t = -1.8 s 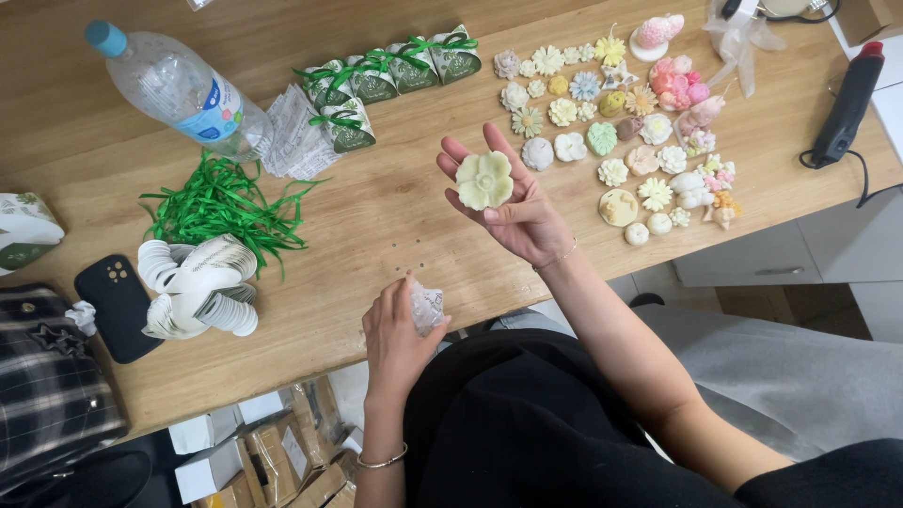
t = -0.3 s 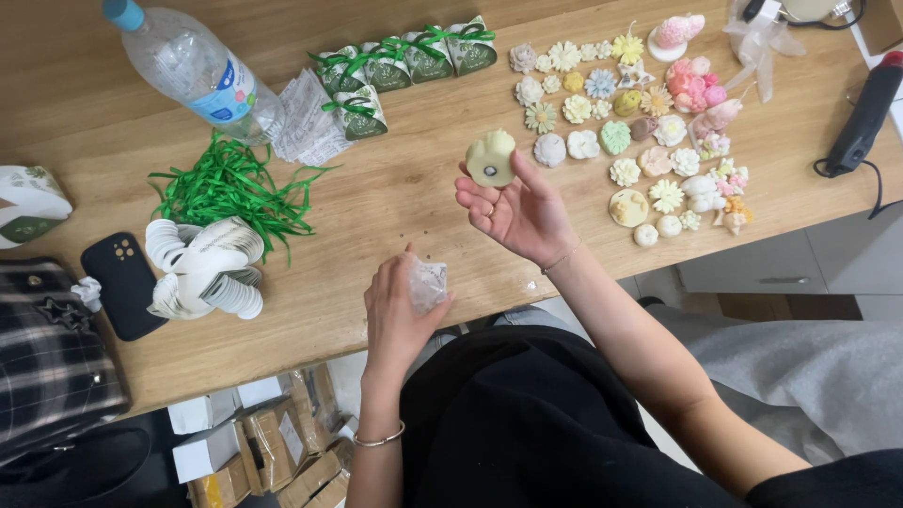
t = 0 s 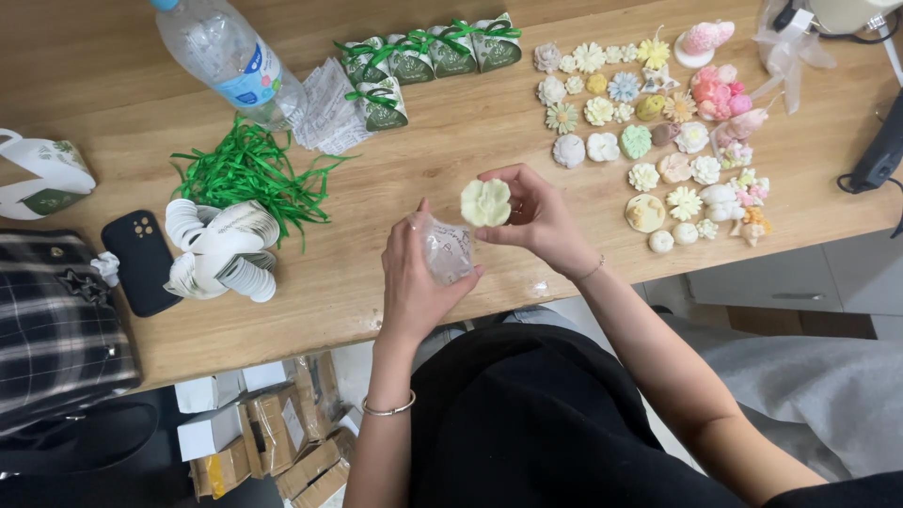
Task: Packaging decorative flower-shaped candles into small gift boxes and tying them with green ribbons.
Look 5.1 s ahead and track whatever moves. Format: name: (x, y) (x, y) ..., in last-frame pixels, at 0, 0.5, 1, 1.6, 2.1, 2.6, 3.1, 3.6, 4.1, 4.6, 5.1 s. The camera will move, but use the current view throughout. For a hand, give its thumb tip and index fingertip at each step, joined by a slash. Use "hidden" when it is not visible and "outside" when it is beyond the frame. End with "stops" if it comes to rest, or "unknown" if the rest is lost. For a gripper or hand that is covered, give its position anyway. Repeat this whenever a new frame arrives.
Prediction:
pale yellow flower candle: (485, 202) (474, 241) (472, 245) (492, 224) (477, 225) (494, 232) (485, 233) (472, 239) (463, 236) (473, 245) (470, 252)
clear plastic bag with printed slip: (447, 253) (462, 258) (468, 252) (457, 241) (444, 243) (478, 238) (500, 231) (492, 234) (471, 213) (475, 226) (465, 233)
left hand: (482, 270)/(420, 199) (482, 280)/(441, 196) (484, 281)/(447, 187) (429, 228)/(381, 200) (453, 239)/(433, 215) (490, 248)/(449, 187) (489, 248)/(473, 185) (493, 253)/(477, 211) (443, 223)/(432, 206) (448, 216)/(456, 227) (460, 226)/(460, 221)
right hand: (480, 235)/(481, 182) (486, 267)/(461, 216) (484, 258)/(464, 212) (516, 219)/(505, 201) (503, 225)/(495, 204) (525, 227)/(518, 206) (514, 212)/(508, 205) (517, 224)/(508, 211) (524, 198)/(520, 196) (513, 201)/(523, 176) (477, 235)/(475, 201)

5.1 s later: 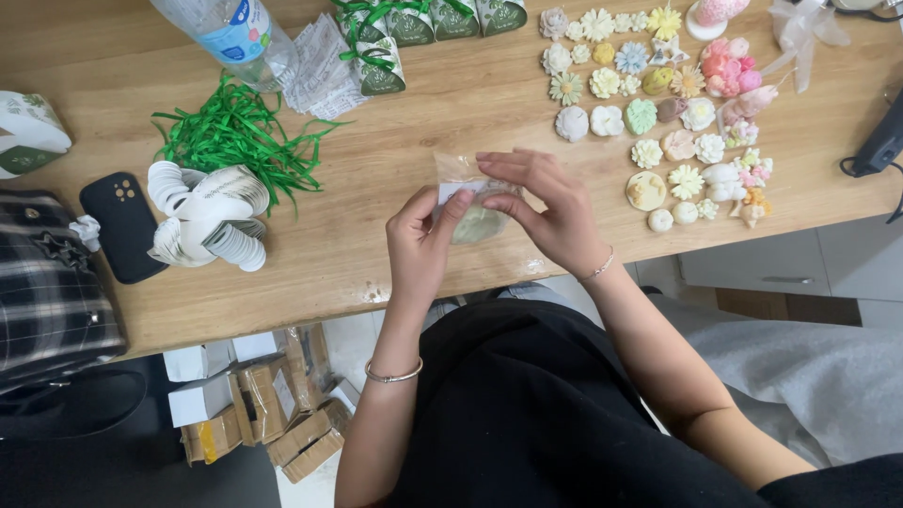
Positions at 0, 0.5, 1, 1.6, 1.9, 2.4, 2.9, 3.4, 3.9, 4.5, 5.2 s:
pale yellow flower candle: (477, 222) (486, 217) (504, 224) (481, 228) (479, 231) (427, 210) (489, 188) (481, 200) (490, 202) (510, 192) (493, 213)
clear plastic bag with printed slip: (473, 202) (482, 203) (500, 205) (482, 224) (474, 230) (431, 206) (490, 188) (484, 197) (493, 200) (512, 189) (494, 214)
green and white folding gift box: (209, 210) (209, 210) (209, 210) (209, 210) (209, 210) (209, 210) (209, 210) (202, 223) (192, 223) (464, 236) (488, 217)
left hand: (468, 194)/(467, 190) (458, 196)/(420, 159) (519, 252)/(488, 167) (490, 243)/(468, 206) (488, 247)/(462, 219) (436, 215)/(437, 217) (326, 214)/(302, 209) (214, 249)/(210, 247) (161, 220)/(153, 221) (475, 271)/(479, 266) (494, 286)/(487, 264)
right hand: (485, 204)/(486, 167) (515, 170)/(512, 177) (517, 166)/(513, 160) (506, 195)/(502, 182) (505, 188)/(498, 168) (458, 214)/(441, 208) (515, 190)/(497, 185) (507, 197)/(490, 192) (515, 199)/(499, 196) (536, 190)/(521, 185) (504, 215)/(493, 199)

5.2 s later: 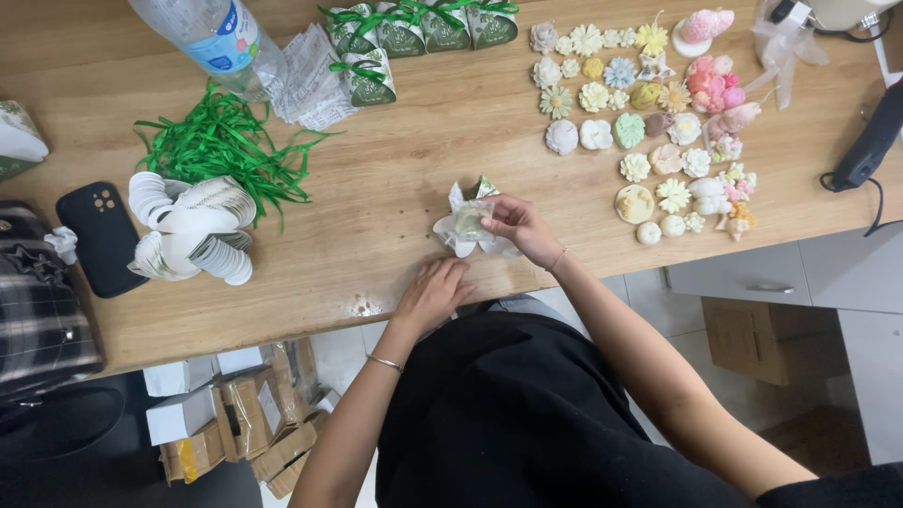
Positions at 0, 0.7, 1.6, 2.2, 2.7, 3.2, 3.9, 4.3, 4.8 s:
pale yellow flower candle: (473, 220) (497, 212) (477, 208) (487, 204) (487, 204) hidden hidden hidden hidden
clear plastic bag with printed slip: (474, 222) (498, 210) (477, 205) (488, 202) (488, 202) hidden hidden hidden hidden
green and white folding gift box: (468, 224) (484, 220) (480, 210) (484, 210) (490, 211) (478, 209) (476, 210) (467, 214) (470, 213)
left hand: (474, 293)/(468, 271) (441, 227)/(461, 209) (457, 244)/(454, 178) (459, 241)/(452, 179) (459, 241)/(469, 193) (460, 240)/(469, 207) (470, 233)/(474, 215) (449, 235)/(433, 194) (472, 229)/(459, 192)
right hand: (484, 222)/(473, 206) (514, 215)/(505, 200) (477, 202)/(489, 194) (498, 276)/(493, 224) (503, 232)/(500, 220) (497, 209)/(497, 205) (493, 203)/(487, 194) (501, 209)/(482, 199) (483, 210)/(472, 204)

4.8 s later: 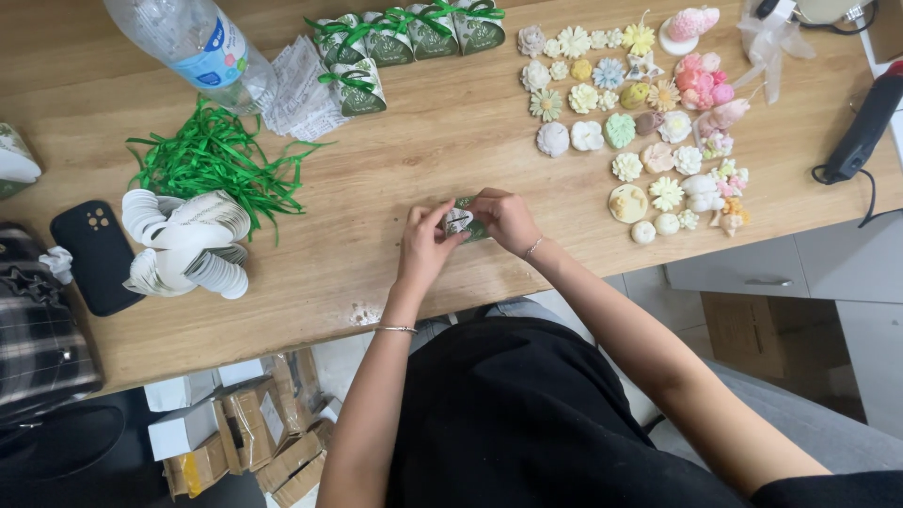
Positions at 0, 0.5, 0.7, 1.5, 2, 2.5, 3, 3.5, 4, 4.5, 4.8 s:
left hand: (467, 236)/(453, 199) (476, 236)/(459, 201) (476, 234)/(458, 198) (463, 218)/(462, 215) (461, 217)/(458, 213) (460, 213)/(455, 208) (456, 220)/(456, 216) (453, 225)/(457, 219) (449, 221)/(443, 208) (455, 221)/(457, 230) (453, 224)/(453, 231)
right hand: (477, 216)/(466, 210) (478, 218)/(475, 212) (479, 217)/(474, 210) (481, 216)/(476, 208) (482, 217)/(481, 210) (482, 213)/(479, 197) (477, 228)/(474, 197) (472, 226)/(470, 203) (466, 225)/(461, 213) (463, 227)/(461, 219) (463, 227)/(462, 221)

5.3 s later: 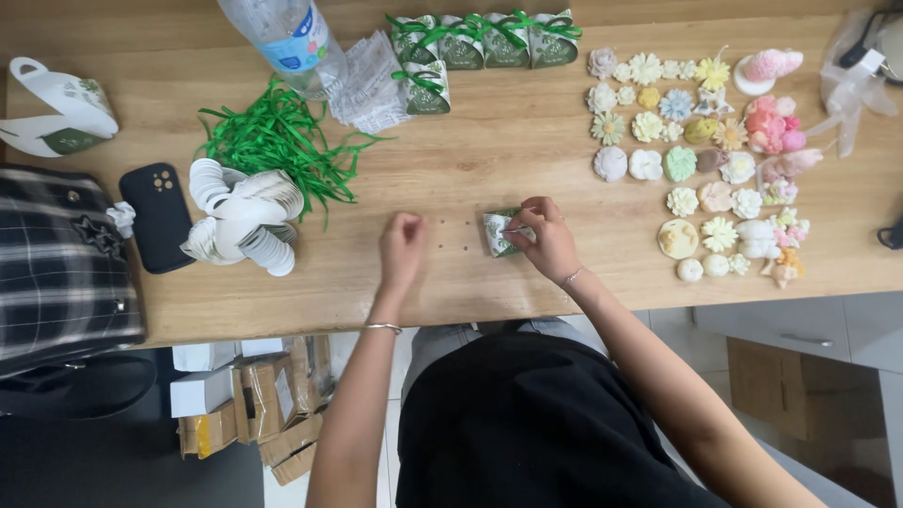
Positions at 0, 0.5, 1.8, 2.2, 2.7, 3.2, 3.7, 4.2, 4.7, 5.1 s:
green ribbon: hidden hidden (515, 256) (521, 303) (523, 262) (522, 271) (519, 271) (516, 245) (509, 231) (525, 229)
left hand: (424, 221)/(419, 225) (364, 199)/(351, 188) (474, 258)/(477, 257) (504, 274)/(499, 272) (478, 223)/(475, 214) (490, 215)/(504, 208) (499, 223)/(508, 222) (483, 211)/(487, 204) (467, 196)/(470, 195) (489, 189)/(496, 187)
right hand: (508, 237)/(514, 227) (497, 237)/(502, 227) (560, 252)/(552, 252) (498, 277)/(492, 278) (518, 237)/(509, 242) (512, 239)/(502, 238) (501, 234)/(499, 237) (509, 236)/(511, 235) (530, 256)/(520, 248) (546, 234)/(528, 221)

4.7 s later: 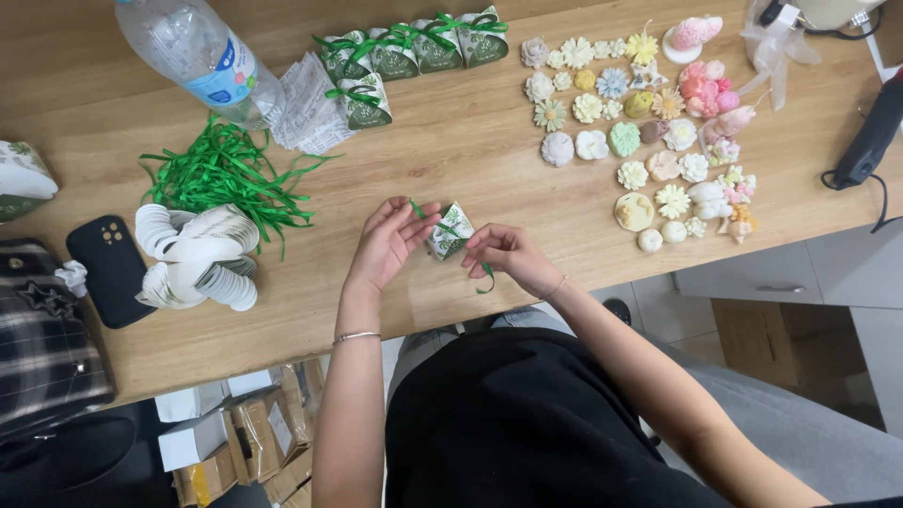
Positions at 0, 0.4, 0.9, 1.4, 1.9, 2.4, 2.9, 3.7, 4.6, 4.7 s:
green ribbon: (454, 233) (466, 228) (447, 208) (449, 207) (463, 197) (462, 208) (453, 233) (432, 243) (440, 232) (440, 233)
left hand: (407, 206)/(409, 204) (422, 195)/(430, 192) (420, 204)/(413, 186) (440, 189)/(422, 165) (455, 218)/(453, 199) (456, 210)/(452, 212) (444, 222)/(438, 223) (408, 247)/(405, 250) (368, 241)/(364, 245) (367, 246)/(365, 248)
right hand: (479, 254)/(468, 247) (488, 230)/(470, 220) (469, 201)/(456, 205) (448, 214)/(452, 226) (459, 205)/(456, 225) (468, 218)/(470, 205) (455, 231)/(451, 220) (453, 254)/(444, 247) (493, 218)/(496, 224) (491, 220)/(495, 225)

